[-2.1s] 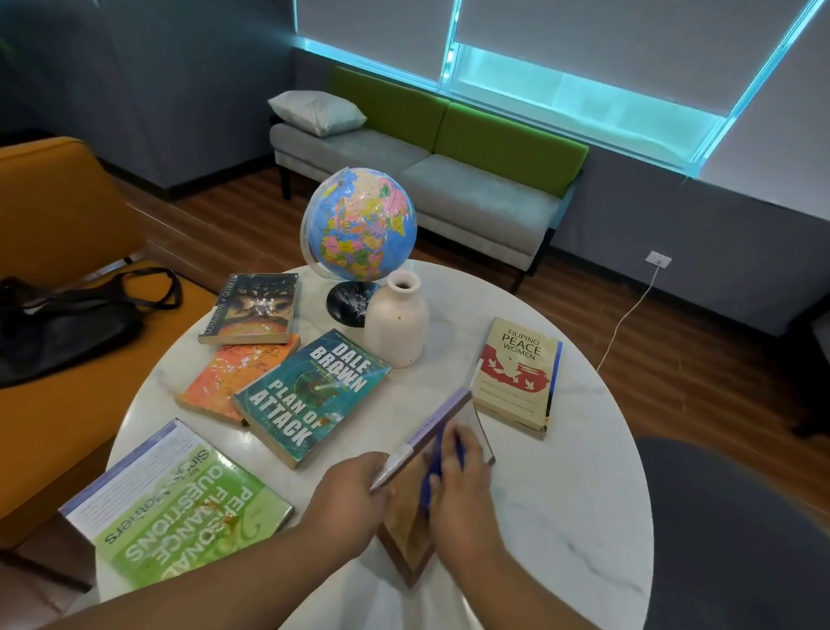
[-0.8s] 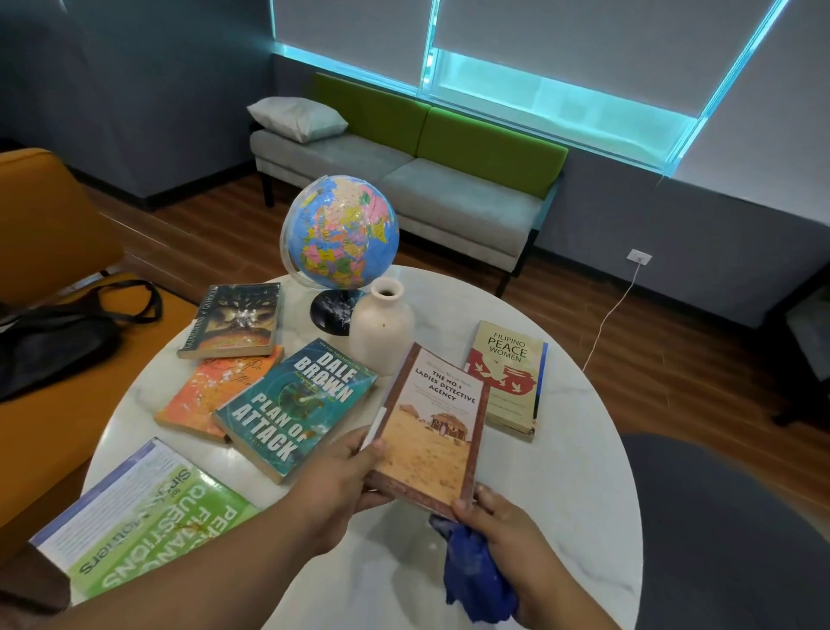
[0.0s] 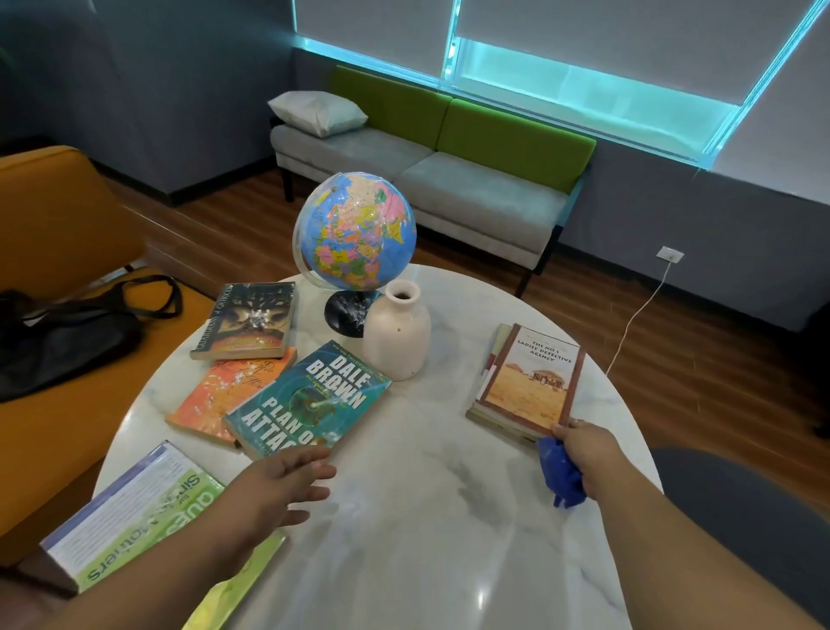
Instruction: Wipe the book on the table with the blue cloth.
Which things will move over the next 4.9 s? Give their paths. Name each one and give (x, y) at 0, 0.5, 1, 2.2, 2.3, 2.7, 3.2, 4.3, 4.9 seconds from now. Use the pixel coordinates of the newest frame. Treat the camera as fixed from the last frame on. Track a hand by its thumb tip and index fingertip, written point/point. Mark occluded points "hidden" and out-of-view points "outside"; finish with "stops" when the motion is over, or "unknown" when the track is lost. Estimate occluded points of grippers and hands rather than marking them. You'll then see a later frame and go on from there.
blue cloth: (560, 470) (564, 474) (525, 481) (501, 546) (511, 538) (512, 544) (441, 553) (450, 522) (443, 501)
teal Dale Brown Plan of Attack book: (310, 403) (310, 403) (310, 403) (335, 477) (362, 513) (399, 529) (391, 525) stops
left hand: (332, 462)/(330, 452) (323, 468)/(329, 458) (248, 454)/(261, 442) (264, 487)/(266, 474) (285, 509)/(289, 491) (334, 530)/(316, 459) (341, 577)/(329, 467) stops
right hand: (553, 427)/(547, 426) (556, 421)/(556, 426) (535, 429)/(528, 435) (499, 487)/(492, 485) (511, 482)/(504, 476) (509, 488)/(508, 483) (448, 536)/(442, 525) (447, 486)/(445, 496) (425, 467)/(433, 474)

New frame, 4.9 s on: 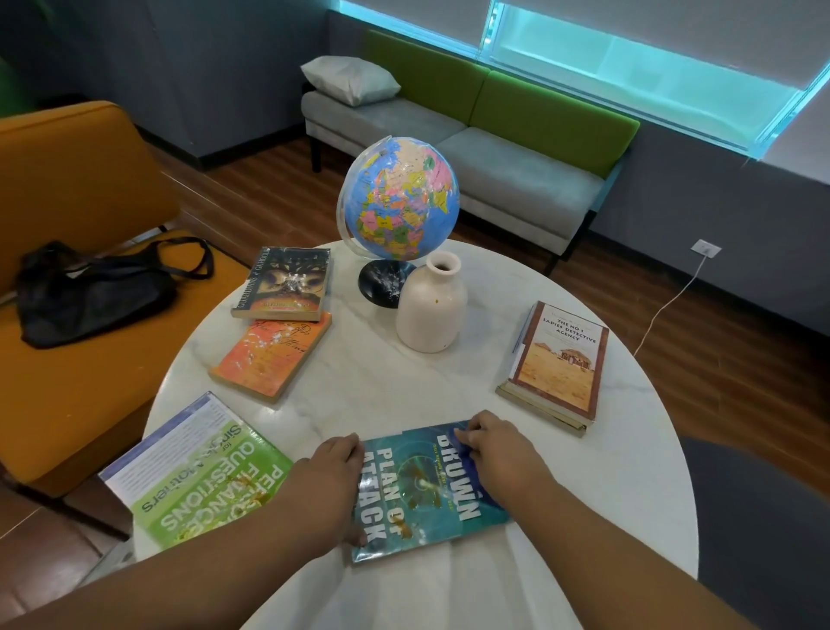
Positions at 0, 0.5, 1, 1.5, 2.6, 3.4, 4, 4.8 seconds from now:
blue cloth: (472, 470) (457, 463) (475, 473) (455, 508) (455, 513) (446, 500) (542, 472) (454, 514)
right hand: (457, 437)/(463, 444) (456, 443)/(449, 440) (459, 444)/(468, 452) (458, 486)/(460, 491) (462, 483)/(460, 460) (450, 474)/(456, 450) (541, 434)/(536, 418) (450, 476)/(446, 458)

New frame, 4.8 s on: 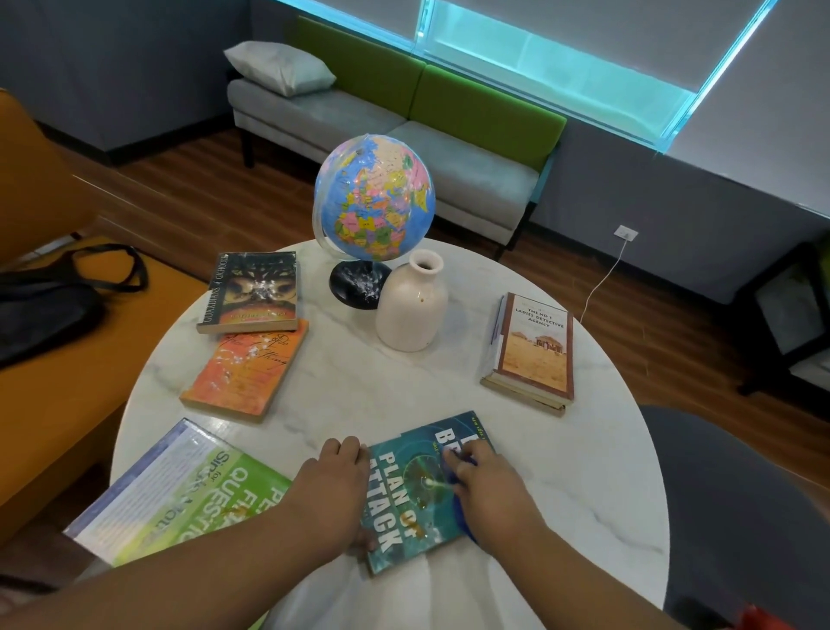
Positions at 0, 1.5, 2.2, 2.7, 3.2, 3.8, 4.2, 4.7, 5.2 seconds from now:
blue cloth: (462, 507) (470, 472) (429, 459) (418, 440) (434, 497) (463, 496) (532, 572) (516, 540) (468, 529)
teal Dale Brown Plan of Attack book: (425, 488) (425, 489) (422, 488) (422, 488) (428, 488) (427, 488) (430, 488) (429, 473) (431, 455)
left hand: (383, 535)/(370, 443) (380, 529)/(373, 439) (381, 517)/(369, 431) (377, 518)/(363, 436) (380, 521)/(365, 436) (381, 519)/(367, 435) (381, 521)/(366, 432) (379, 518)/(371, 466) (394, 496)/(400, 433)
right hand: (454, 471)/(446, 453) (448, 443)/(448, 430) (402, 473)/(394, 452) (416, 471)/(383, 436) (415, 490)/(402, 467) (446, 488)/(431, 460) (506, 522)/(489, 523) (494, 490)/(483, 480) (467, 493)/(459, 476)

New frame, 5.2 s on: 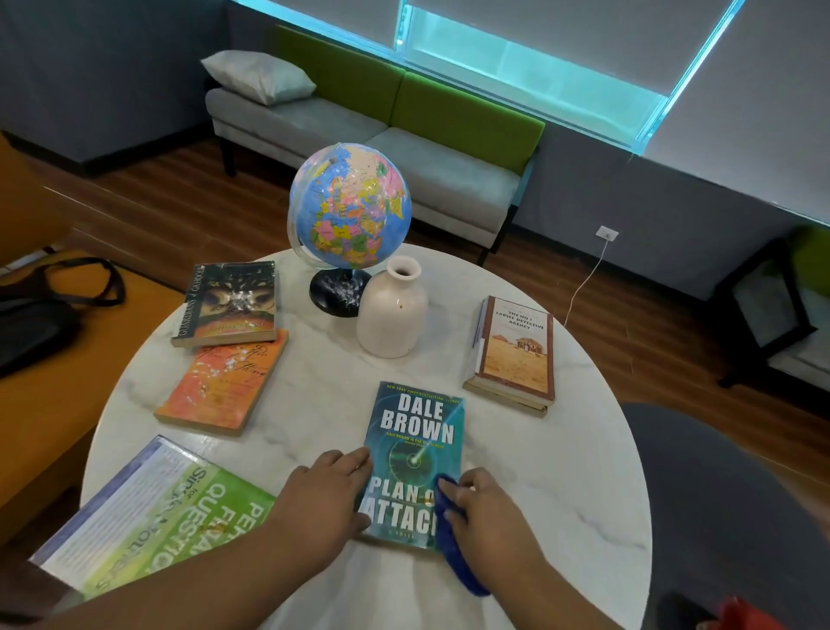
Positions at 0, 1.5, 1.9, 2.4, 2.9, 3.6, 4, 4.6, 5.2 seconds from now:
blue cloth: (451, 535) (443, 473) (436, 524) (429, 528) (422, 486) (394, 483) (380, 491) (404, 510) (417, 446)
left hand: (376, 506)/(381, 441) (375, 513)/(380, 446) (374, 515)/(380, 447) (375, 516)/(379, 447) (374, 516)/(375, 444) (365, 519)/(375, 448) (357, 533)/(362, 463) (370, 510)/(380, 438) (371, 509)/(377, 436)
right hand: (449, 499)/(442, 482) (435, 452)/(439, 464) (430, 484)/(426, 483) (414, 485)/(427, 502) (410, 467)/(410, 460) (386, 495)/(369, 453) (376, 491)/(356, 458) (396, 558)/(377, 509) (406, 446)/(389, 421)

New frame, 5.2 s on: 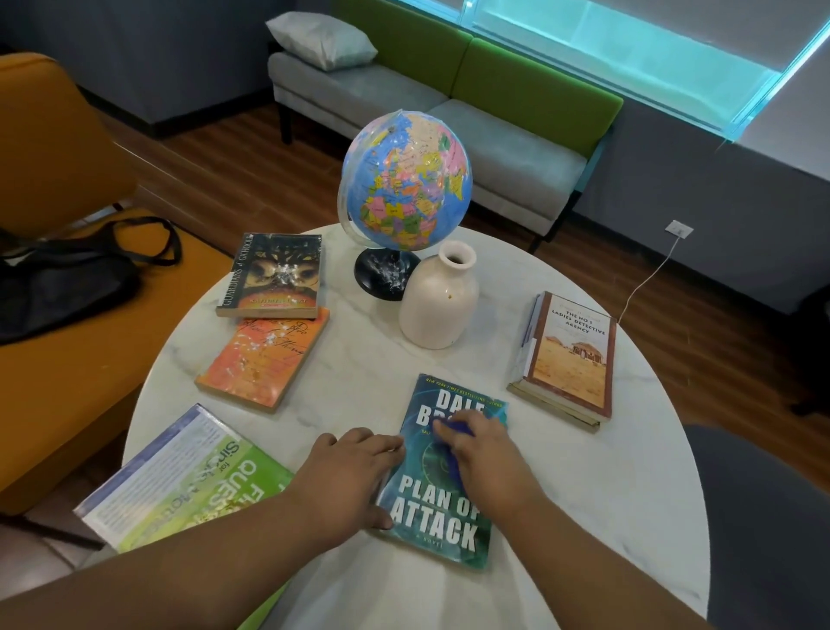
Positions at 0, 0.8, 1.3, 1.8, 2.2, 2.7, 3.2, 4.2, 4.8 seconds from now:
blue cloth: (453, 448) (433, 476) (456, 509) (455, 449) (456, 448) (546, 508) (524, 541) (596, 438) (398, 523)
teal Dale Brown Plan of Attack book: (442, 468) (443, 469) (448, 464) (467, 449) (471, 466) (469, 427) (527, 368) (582, 344) (581, 348)
green Personal Finance Questions book: (195, 500) (195, 500) (195, 500) (195, 500) (195, 500) (195, 500) (195, 500) (195, 500) (221, 517)
left hand: (398, 510)/(412, 433) (392, 515)/(395, 445) (416, 521)/(396, 503) (419, 467)/(416, 464) (424, 463)/(413, 464) (407, 448)/(412, 434) (478, 404)/(480, 391) (350, 428)/(349, 411) (184, 422)/(187, 398)
right hand: (440, 446)/(425, 417) (428, 492)/(412, 441) (459, 478)/(451, 451) (446, 443)/(433, 414) (450, 445)/(437, 407) (552, 450)/(533, 452) (536, 460)/(523, 434) (599, 395)/(592, 398) (382, 486)/(382, 469)

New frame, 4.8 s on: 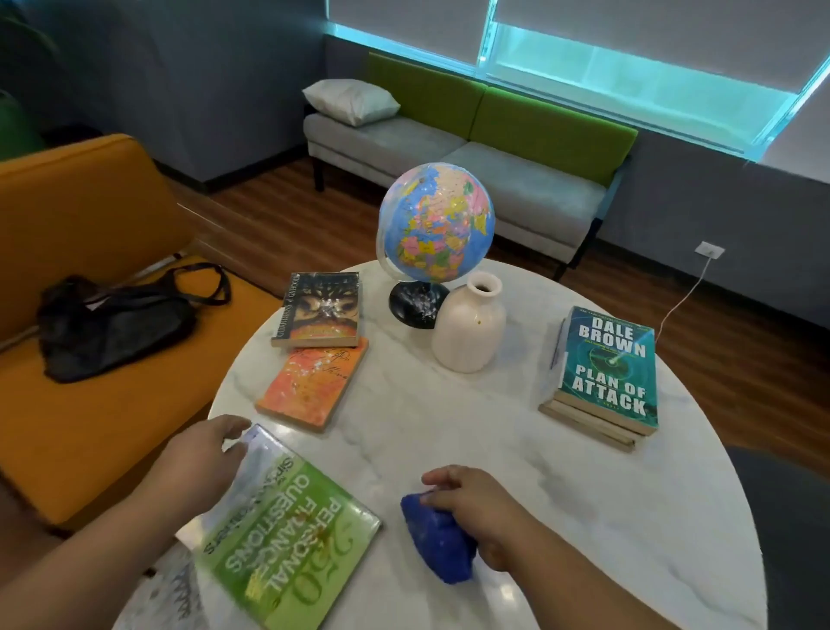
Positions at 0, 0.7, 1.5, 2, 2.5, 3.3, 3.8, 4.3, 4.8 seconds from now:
blue cloth: (438, 536) (447, 570) (561, 539) (543, 539) (534, 566) (532, 578) (529, 558) (521, 562) (514, 529)
green Personal Finance Questions book: (279, 526) (321, 537) (478, 519) stops
left hand: (246, 441)/(246, 420) (240, 496)/(241, 481) (396, 511)/(401, 457) (402, 514)/(415, 454) stops
right hand: (422, 500)/(421, 485) (441, 536)/(420, 518) (563, 510)/(549, 489) (546, 511)/(545, 520) (531, 522)/(550, 546) (536, 548)/(541, 562) (526, 543)/(534, 559) (516, 534)/(532, 547) (512, 498)/(521, 517)

